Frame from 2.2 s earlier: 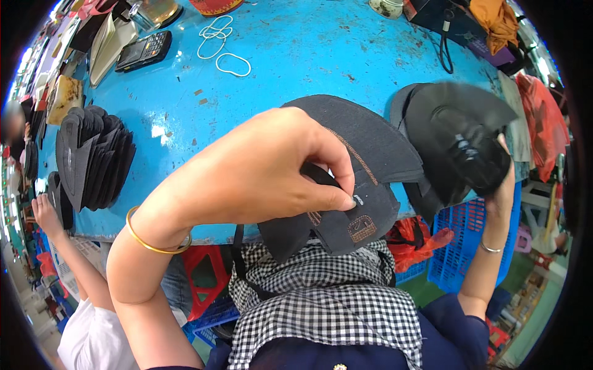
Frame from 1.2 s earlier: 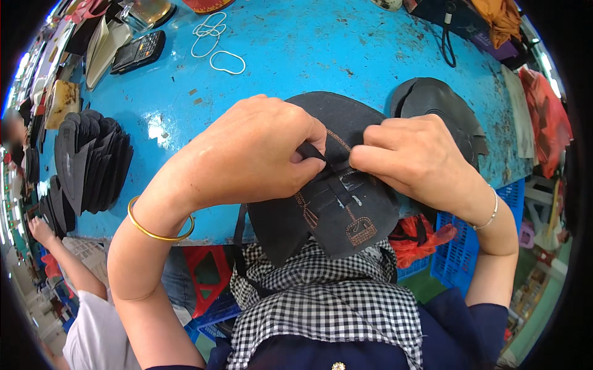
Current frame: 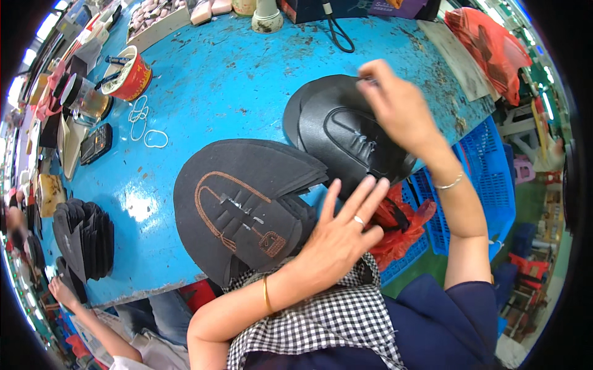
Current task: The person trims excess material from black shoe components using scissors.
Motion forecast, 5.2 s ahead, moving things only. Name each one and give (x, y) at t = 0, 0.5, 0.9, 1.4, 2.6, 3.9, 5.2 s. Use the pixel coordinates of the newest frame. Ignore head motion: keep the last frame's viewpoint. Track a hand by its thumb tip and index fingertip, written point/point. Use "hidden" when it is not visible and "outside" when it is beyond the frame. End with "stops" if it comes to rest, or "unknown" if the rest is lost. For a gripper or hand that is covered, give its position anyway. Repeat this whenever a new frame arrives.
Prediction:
blue-handled thread snips: (369, 83) (324, 92) (359, 107) (362, 103) (243, 251) (266, 216) (238, 259)
long black webbing strap: hidden hidden hidden hidden (177, 306) (233, 201) (130, 237)
left hand: (365, 241)/(365, 236) (352, 214)/(351, 212) (355, 217)/(352, 214) (359, 216)/(354, 214) (160, 314)/(156, 308) (233, 204)/(221, 194) (119, 170)/(133, 159)
right hand: (356, 92)/(361, 81) (333, 95)/(324, 81) (358, 114)/(356, 88) (352, 121)/(356, 100) (250, 227)/(240, 214) (293, 208)/(284, 201) (252, 235)/(243, 223)

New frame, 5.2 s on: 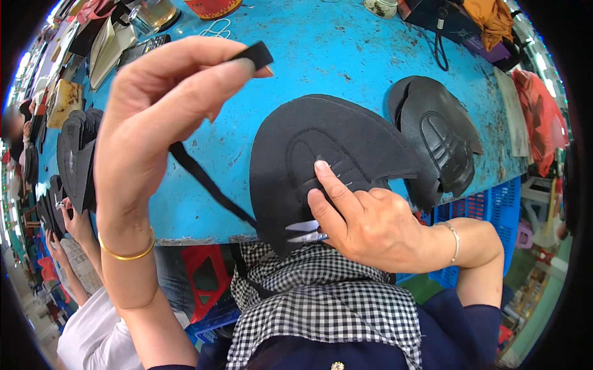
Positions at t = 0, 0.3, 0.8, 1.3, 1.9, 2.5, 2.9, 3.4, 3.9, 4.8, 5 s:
blue-handled thread snips: (309, 232) (382, 195) (466, 142) (368, 183) (340, 156) (298, 214) (419, 112) (423, 74) (371, 225) (469, 155) (481, 143)
long black webbing strap: (199, 174) (236, 131) (322, 170) (305, 154) (305, 148) (223, 194) hidden hidden hidden (210, 245) (291, 173)
black shoe upper: (320, 162) (447, 86) (445, 121) (445, 121) (445, 121) (445, 121) (445, 121) (445, 121) (445, 121) hidden hidden
left hand: (230, 69)/(247, 67) (290, 134)/(278, 128) (327, 187)/(321, 176) (312, 169)/(306, 157) (309, 160)/(307, 149) (191, 99)/(208, 94) (398, 311)/(404, 299) (413, 211)/(413, 207) (422, 251)/(426, 241) (194, 249)/(180, 247) (311, 197)/(305, 187)
right hand: (332, 209)/(329, 194) (487, 130)/(482, 105) (457, 144)/(456, 132) (379, 185)/(379, 174) (347, 167)/(358, 143) (326, 211)/(329, 192) (409, 114)/(398, 107) (429, 82)/(432, 70) (378, 205)/(361, 186) (489, 157)/(485, 151) (477, 148)/(476, 147)

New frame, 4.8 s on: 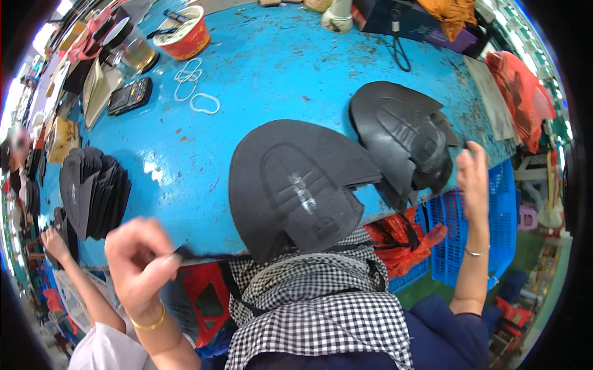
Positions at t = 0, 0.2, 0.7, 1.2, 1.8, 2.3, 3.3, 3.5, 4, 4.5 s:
blue-handled thread snips: (436, 149) (449, 135) (335, 194) (324, 193) (325, 159) (295, 204) hidden hidden (349, 190) (320, 185)
long black webbing strap: (190, 253) (254, 190) (298, 183) (286, 170) (277, 164) (260, 147) (205, 198) (274, 186) (293, 183) (283, 170)
black shoe upper: (296, 185) (296, 185) (296, 185) (296, 185) (296, 185) (296, 185) (304, 146) (416, 113) (387, 119) (387, 119)
left hand: (177, 256)/(166, 255) (272, 208)/(267, 201) (301, 196)/(298, 189) (286, 182)/(282, 171) (281, 173)/(277, 165) (247, 150)/(256, 150) (267, 219)/(249, 201) (292, 204)/(293, 197) (300, 194)/(295, 187) (281, 179)/(278, 166)
right hand: (464, 148)/(461, 143) (445, 141)/(445, 140) (349, 192)/(350, 183) (336, 190)/(342, 179) (325, 172)/(335, 151) (310, 204)/(310, 179) (348, 150)/(344, 145) (461, 105)/(446, 98) (362, 188)/(360, 178) (334, 181)/(334, 170)

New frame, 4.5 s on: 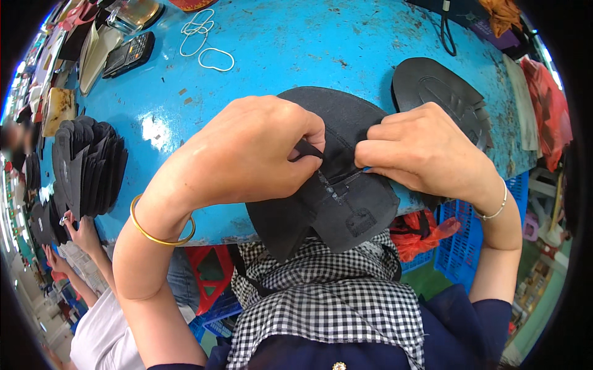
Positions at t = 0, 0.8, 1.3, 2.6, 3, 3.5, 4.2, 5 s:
blue-handled thread snips: (354, 174) (310, 209) hidden (357, 141) (320, 216) (338, 202) (361, 182) (347, 148)
long black webbing strap: (309, 150) (214, 184) (278, 176) (302, 146) (212, 203) (280, 175) (322, 161) (300, 144)
black shoe upper: (329, 171) (329, 171) (449, 80) (437, 84) (437, 84) hidden hidden hidden
black shoe upper: hidden hidden (346, 176) (346, 176) (346, 176) (463, 81) (446, 99) (446, 99)
left hand: (306, 161)/(304, 145) (254, 113)/(261, 104) (319, 192)/(306, 180) (306, 157)/(298, 145) (228, 108)/(232, 104) (318, 195)/(317, 186) (320, 160)/(309, 147) (308, 154)/(302, 143)
right hand: (370, 171)/(374, 160) (344, 200)/(336, 175) (489, 121)/(483, 89) (360, 157)/(370, 133) (334, 218)/(337, 184) (514, 111)/(497, 86) (380, 182)/(381, 171) (348, 161)/(357, 134)

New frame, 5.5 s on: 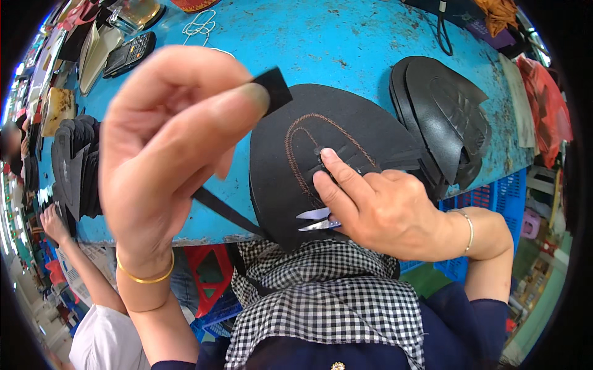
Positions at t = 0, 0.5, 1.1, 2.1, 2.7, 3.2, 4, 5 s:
blue-handled thread snips: (319, 219) (336, 203) (356, 183) (351, 171) (414, 120) (512, 99) (356, 166) (325, 197)
long black webbing strap: (222, 208) (320, 174) (312, 155) (293, 126) (312, 223) (324, 166) (310, 146) (315, 257)
black shoe upper with orange stitching: (320, 153) (462, 105) (438, 98) (438, 98) (438, 98) hidden hidden hidden
black shoe upper: hidden (327, 164) (327, 164) (327, 164) (367, 111) (443, 107) stops
left hand: (230, 89)/(228, 88) (331, 183)/(329, 173) (312, 160)/(301, 147) (303, 148)/(295, 141) (357, 239)/(325, 231) (331, 177)/(328, 168) (314, 152)/(303, 142) (294, 325)/(288, 317)
right hand: (340, 204)/(335, 181) (513, 107)/(506, 88) (377, 179)/(382, 171) (353, 184)/(360, 149) (381, 126)/(379, 142) (509, 107)/(498, 95) (371, 164)/(374, 151) (353, 186)/(338, 166)

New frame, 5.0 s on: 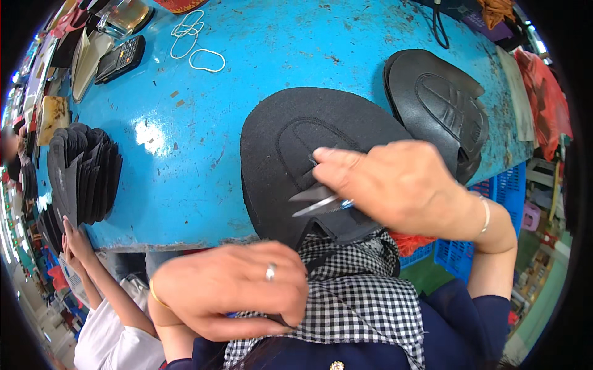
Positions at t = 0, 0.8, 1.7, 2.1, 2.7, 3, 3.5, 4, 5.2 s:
blue-handled thread snips: (321, 201) (327, 147) (323, 149) (327, 156) (366, 142) (291, 216) (354, 170) (402, 133) hidden
long black webbing strap: (310, 264) hidden hidden hidden hidden hidden (325, 261) (323, 260) (226, 227)
black shoe upper: (310, 155) (310, 155) (310, 155) (310, 155) (310, 155) (310, 155) (447, 104) (438, 108) (469, 77)
stack of glossy black shoe uppers: (435, 115) (435, 115) (435, 115) (435, 115) (435, 115) (435, 115) (435, 115) (440, 119) (463, 83)
left hand: (290, 332)/(285, 325) (334, 257)/(332, 260) (324, 240)/(327, 243) (323, 244)/(332, 241) (301, 199)/(305, 202) (166, 246)/(168, 242) (227, 264)/(230, 268) (243, 256)/(249, 256) unknown
right hand: (350, 188)/(334, 168) (336, 148)/(325, 137) (333, 153)/(326, 137) (337, 159)/(333, 148) (344, 146)/(344, 132) (325, 201)/(323, 186) (490, 93)/(480, 103) (412, 132)/(408, 106) (394, 249)/(392, 245)

